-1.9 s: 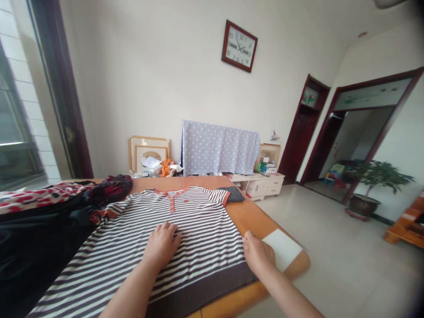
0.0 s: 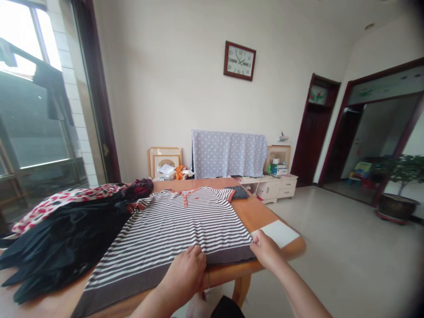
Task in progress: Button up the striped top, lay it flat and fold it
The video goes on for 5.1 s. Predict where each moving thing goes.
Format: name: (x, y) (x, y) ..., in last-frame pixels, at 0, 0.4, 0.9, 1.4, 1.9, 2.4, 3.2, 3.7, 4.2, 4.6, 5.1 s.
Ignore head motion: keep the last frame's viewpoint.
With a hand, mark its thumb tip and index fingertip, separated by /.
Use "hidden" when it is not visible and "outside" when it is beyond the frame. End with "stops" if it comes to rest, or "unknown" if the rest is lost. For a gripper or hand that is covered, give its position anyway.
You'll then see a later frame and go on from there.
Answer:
left hand: (203, 265)/(203, 271) (204, 269)/(202, 277) (161, 252)/(164, 251) (149, 270)/(143, 252) (141, 270)/(131, 254) (140, 268)/(128, 255) (140, 267)/(130, 254) (146, 233)/(141, 235) (145, 207)/(142, 211) (144, 202)/(141, 201) (143, 201)/(143, 202)
right hand: (256, 244)/(257, 244) (256, 249)/(258, 247) (232, 242)/(234, 247) (232, 247)/(235, 251) (232, 247)/(236, 251) (231, 247)/(235, 251) (231, 248)/(234, 251) (216, 231)/(220, 235) (199, 212)/(199, 215) (196, 216)/(196, 220) (197, 217)/(197, 221)

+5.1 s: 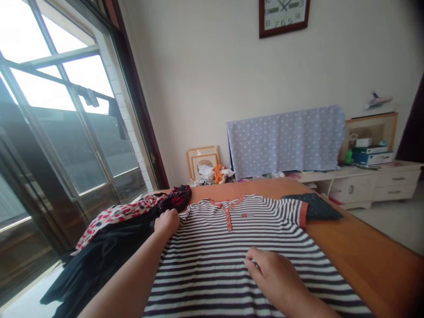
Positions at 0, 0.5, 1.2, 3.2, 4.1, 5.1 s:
left hand: (178, 217)/(178, 218) (179, 228)/(181, 217) (177, 207)/(176, 212) (182, 220)/(181, 216) (170, 207)/(170, 209) (184, 222)/(184, 223)

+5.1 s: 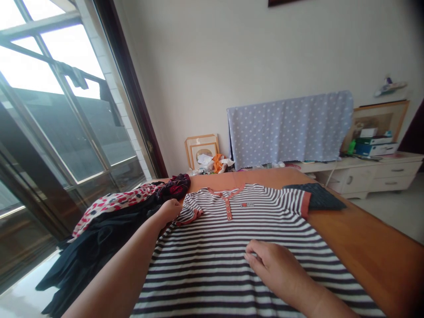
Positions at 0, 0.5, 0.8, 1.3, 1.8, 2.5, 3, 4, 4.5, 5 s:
black-and-white striped top with orange trim: (231, 249) (231, 249) (231, 248) (228, 251) (223, 248) (223, 237) (227, 236) stops
left hand: (182, 211)/(181, 211) (183, 221)/(182, 220) (184, 217)/(184, 219) (182, 217)/(184, 219) (179, 215)/(181, 216) (186, 217)/(187, 216) stops
right hand: (250, 255)/(250, 261) (248, 257)/(249, 264) (248, 258)/(248, 264) (249, 263)/(247, 265) (251, 257)/(252, 258) (198, 198)/(198, 200) (187, 196)/(189, 197) (192, 201)/(194, 201) (203, 189)/(205, 189) (194, 191)/(195, 194)

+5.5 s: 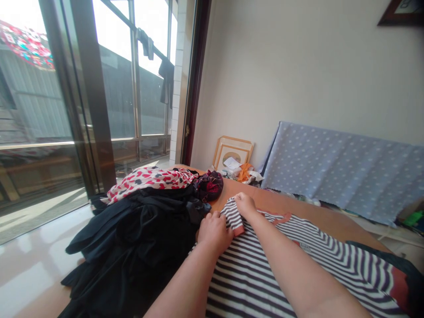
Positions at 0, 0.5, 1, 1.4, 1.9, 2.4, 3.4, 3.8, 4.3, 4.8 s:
right hand: (236, 198)/(234, 200) (244, 232)/(240, 220) (237, 229)/(236, 226) (241, 220)/(240, 219) (254, 226)/(249, 221) unknown

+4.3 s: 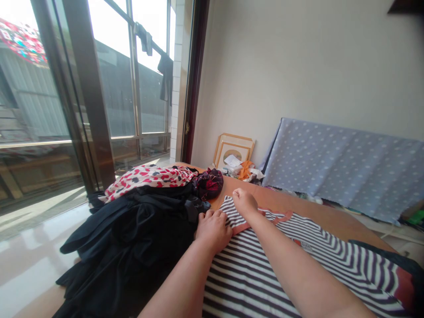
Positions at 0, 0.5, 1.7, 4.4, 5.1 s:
black-and-white striped top with orange trim: (277, 274) (275, 274) (273, 287) (281, 295) (273, 279)
left hand: (231, 227)/(229, 225) (229, 221)/(229, 219) (206, 207)/(203, 209) (227, 235)/(218, 230) (304, 315)/(289, 288)
right hand: (235, 194)/(234, 197) (241, 204)/(239, 205) (207, 230)/(208, 223) unknown

